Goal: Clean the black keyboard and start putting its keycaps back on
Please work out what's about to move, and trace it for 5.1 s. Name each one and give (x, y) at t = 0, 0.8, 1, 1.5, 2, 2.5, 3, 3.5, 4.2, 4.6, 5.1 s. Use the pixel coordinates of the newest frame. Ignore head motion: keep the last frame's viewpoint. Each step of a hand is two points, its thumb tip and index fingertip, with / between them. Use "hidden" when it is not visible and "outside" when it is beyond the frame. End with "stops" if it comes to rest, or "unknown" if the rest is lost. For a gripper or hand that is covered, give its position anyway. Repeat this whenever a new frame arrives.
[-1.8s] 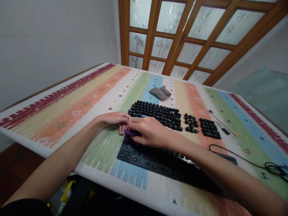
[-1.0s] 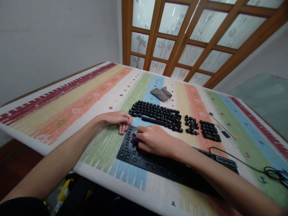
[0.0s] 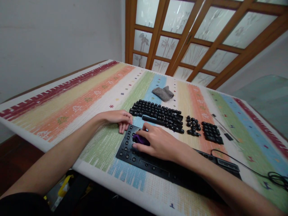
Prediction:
purple cleaning cloth: (140, 140) (144, 126) (143, 125) (144, 124) (143, 123) (143, 123) (142, 129) (132, 135) (131, 138) (132, 139) (140, 141)
left hand: (131, 125)/(131, 126) (135, 122)/(132, 124) (136, 127)/(135, 123) (137, 125)/(132, 124) (138, 124)/(132, 122) (136, 126)/(136, 123) (133, 127)/(133, 126) stops
right hand: (138, 142)/(138, 138) (144, 127)/(144, 123) (143, 126)/(144, 122) (148, 126)/(141, 120) (141, 125)/(142, 123) (142, 126)/(140, 125) (140, 132)/(137, 130) (135, 138)/(132, 138) (133, 138)/(133, 140) (137, 139)/(135, 141) (144, 141)/(142, 143)

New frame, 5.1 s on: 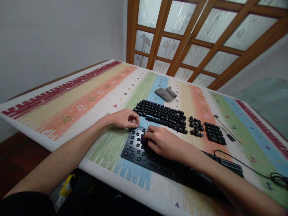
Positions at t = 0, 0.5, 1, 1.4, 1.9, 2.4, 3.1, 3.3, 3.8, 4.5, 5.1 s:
purple cleaning cloth: (144, 140) (155, 144) (158, 134) (157, 137) (169, 142) (185, 149) (175, 143) (158, 143) (162, 145) (183, 153) (197, 159)
right hand: (149, 141)/(146, 143) (158, 144)/(156, 148) (158, 135)/(155, 134) (159, 138)/(157, 139) (174, 144)/(169, 145) (189, 150)/(186, 153) (175, 144)/(170, 145) (161, 145)/(156, 145) (167, 150)/(161, 151) (189, 158)/(185, 161) (205, 164)/(201, 166)

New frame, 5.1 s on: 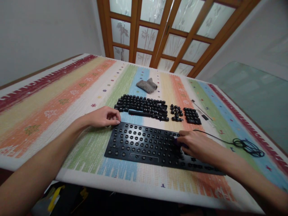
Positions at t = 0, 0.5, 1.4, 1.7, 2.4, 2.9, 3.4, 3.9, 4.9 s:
purple cleaning cloth: (179, 142) (173, 132) (133, 138) (139, 142) (161, 146) (176, 148) (184, 148) (169, 133) (176, 143)
right hand: (185, 145)/(182, 148) (176, 134)/(169, 135) (138, 138)/(136, 140) (146, 143)/(143, 146) (166, 147)/(162, 151) (181, 150)/(176, 154) (189, 149)/(181, 152) (171, 137)/(168, 138) (182, 146)/(177, 148)

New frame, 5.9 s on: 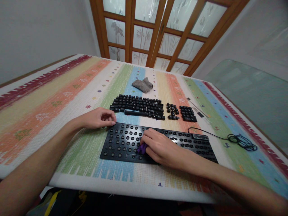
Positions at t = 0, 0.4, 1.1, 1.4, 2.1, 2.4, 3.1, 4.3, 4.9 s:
purple cleaning cloth: (143, 148) (148, 145) (152, 149) (157, 150) (173, 150) (171, 147) (174, 151) (187, 157) (170, 148)
right hand: (147, 146)/(144, 149) (148, 147)/(146, 148) (154, 150)/(154, 153) (161, 151)/(158, 153) (177, 148)/(174, 153) (173, 148)/(171, 151) (176, 151)/(172, 156) (192, 159)/(185, 162) (176, 150)/(172, 151)

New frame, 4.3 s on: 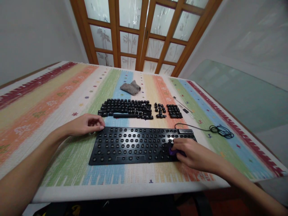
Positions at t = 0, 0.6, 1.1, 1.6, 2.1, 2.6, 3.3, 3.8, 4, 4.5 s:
purple cleaning cloth: (175, 152) (159, 146) (163, 140) (164, 143) (163, 142) (164, 140) (161, 145) (166, 140) (163, 140) (160, 141)
right hand: (179, 153)/(173, 157) (164, 146)/(161, 148) (169, 143)/(164, 145) (171, 147)/(162, 148) (170, 145)/(162, 144) (170, 141)/(163, 145) (167, 146)/(160, 148) (171, 142)/(165, 144) (169, 142)/(161, 142) (166, 144)/(158, 145)

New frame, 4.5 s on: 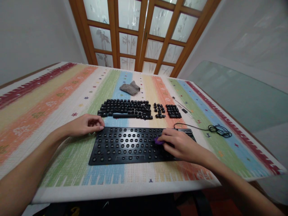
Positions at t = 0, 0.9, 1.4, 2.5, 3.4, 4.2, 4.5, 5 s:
purple cleaning cloth: (159, 141) (157, 142) (159, 142) (157, 142) (158, 142) (155, 144) (152, 144) (152, 141)
right hand: (165, 144)/(158, 145) (157, 147)/(159, 150) (164, 145)/(158, 151) (159, 146)/(159, 150) (161, 144)/(157, 147) (160, 145)/(153, 148) (156, 144)/(153, 147) (155, 145)/(154, 149)

